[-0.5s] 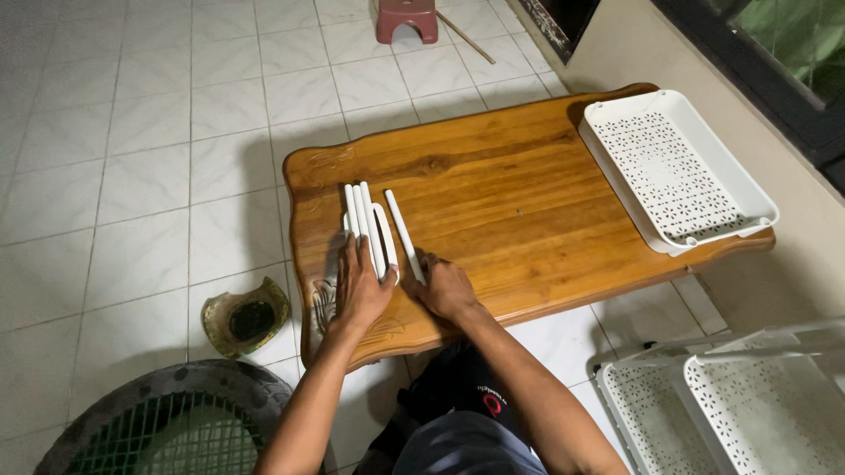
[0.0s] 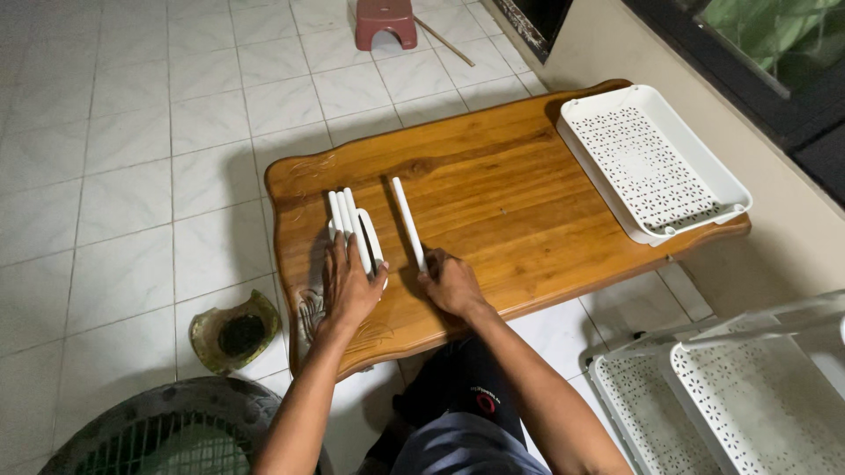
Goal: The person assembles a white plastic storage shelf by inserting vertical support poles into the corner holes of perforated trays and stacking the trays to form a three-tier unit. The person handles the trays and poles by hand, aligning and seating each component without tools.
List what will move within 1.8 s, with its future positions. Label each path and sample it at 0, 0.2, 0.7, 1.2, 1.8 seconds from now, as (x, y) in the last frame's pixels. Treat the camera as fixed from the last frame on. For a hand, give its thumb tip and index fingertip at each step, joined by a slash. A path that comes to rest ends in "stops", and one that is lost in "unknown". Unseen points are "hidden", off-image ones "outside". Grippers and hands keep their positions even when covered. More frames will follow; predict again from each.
white plastic support pole: (409, 226) (440, 224) (623, 239) outside outside
left hand: (383, 266)/(351, 233) (409, 252)/(388, 222) (620, 240)/(622, 233) (830, 383)/(842, 369) outside
right hand: (421, 274)/(429, 258) (446, 266)/(447, 256) (613, 302)/(610, 281) (769, 415)/(780, 393) outside

